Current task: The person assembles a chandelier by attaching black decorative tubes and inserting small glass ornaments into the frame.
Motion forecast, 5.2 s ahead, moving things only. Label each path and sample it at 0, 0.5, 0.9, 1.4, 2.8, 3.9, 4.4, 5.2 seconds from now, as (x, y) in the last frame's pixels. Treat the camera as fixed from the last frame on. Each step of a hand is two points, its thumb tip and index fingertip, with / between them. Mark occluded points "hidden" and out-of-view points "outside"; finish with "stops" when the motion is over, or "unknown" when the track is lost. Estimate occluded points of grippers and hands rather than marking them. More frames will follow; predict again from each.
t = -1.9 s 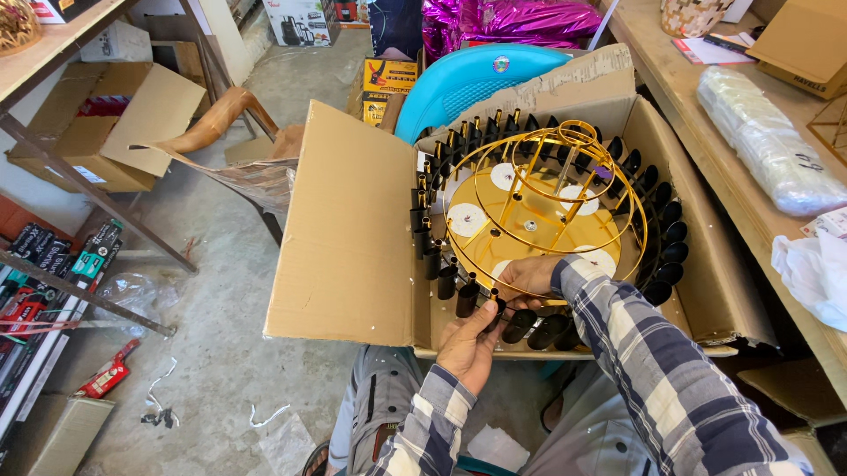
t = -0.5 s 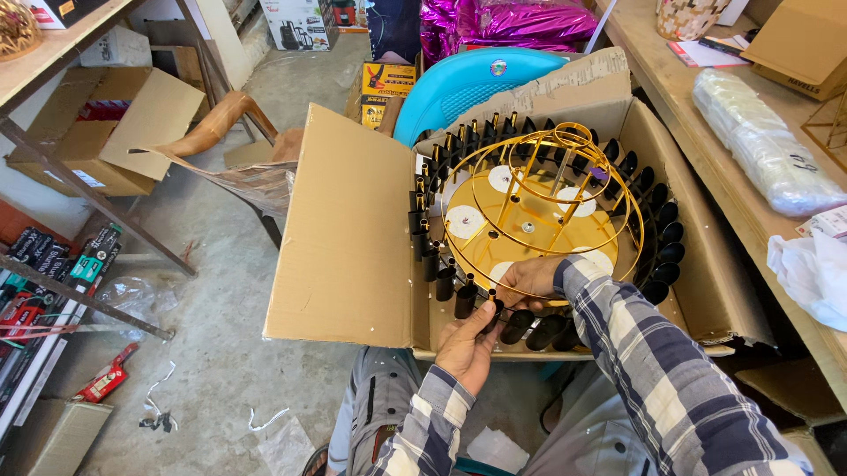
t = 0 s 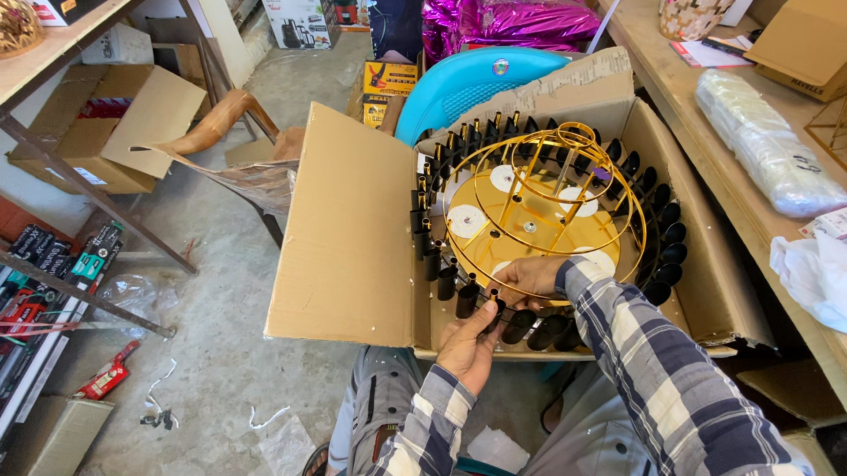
left hand: (493, 307)/(491, 302) (492, 307)/(492, 303) (492, 307)/(492, 303) (493, 307)/(493, 303) (494, 308)/(490, 303) (490, 270)/(487, 271) unknown
right hand: (499, 304)/(490, 299) (502, 305)/(501, 306) (502, 306)/(502, 308) (495, 299)/(510, 305) (499, 308)/(498, 308) (768, 345)/(776, 324) outside outside

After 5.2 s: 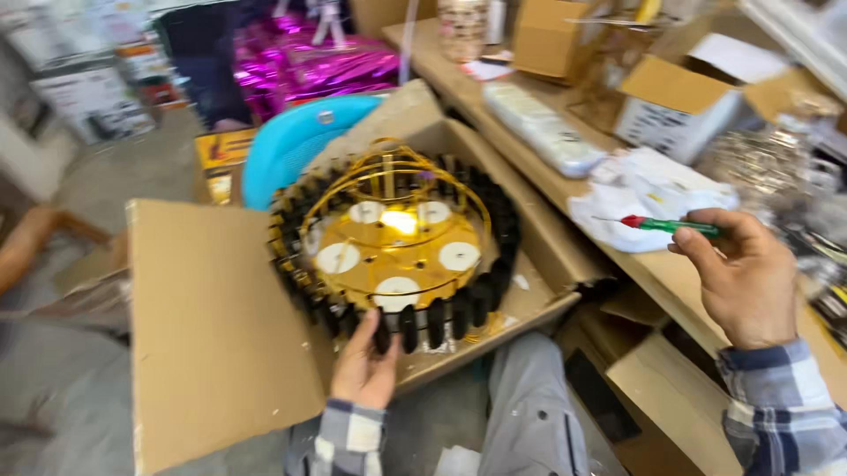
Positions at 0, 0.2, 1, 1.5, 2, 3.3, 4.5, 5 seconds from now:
green and red screwdriver: (662, 225) (511, 221) (378, 258) (374, 249) (359, 245) stops
left hand: (375, 315)/(369, 308) (377, 318)/(370, 312) (375, 319)/(369, 315) (380, 319)/(377, 317) (381, 322)/(378, 321) (381, 327)/(379, 325) stops
right hand: (677, 233)/(690, 221) (542, 219)/(543, 201) (394, 235)/(393, 239) (389, 246)/(391, 244) (382, 234)/(378, 236) (380, 218)/(369, 225) (387, 223)/(375, 228) (388, 224)/(374, 229)

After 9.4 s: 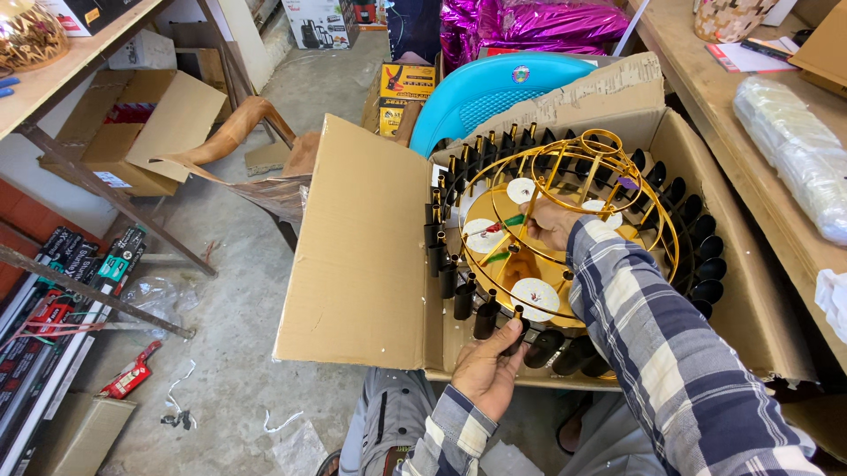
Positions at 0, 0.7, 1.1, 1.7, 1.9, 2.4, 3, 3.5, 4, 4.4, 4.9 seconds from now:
right hand: (528, 207)/(517, 209) (530, 207)/(518, 210) (516, 223)/(517, 214) (507, 208)/(517, 210) (514, 210)/(513, 213) (511, 208)/(512, 210) (504, 201)/(512, 213) (507, 204)/(513, 212) (510, 212)/(517, 209) (509, 215)/(508, 216) (506, 208)/(513, 217)

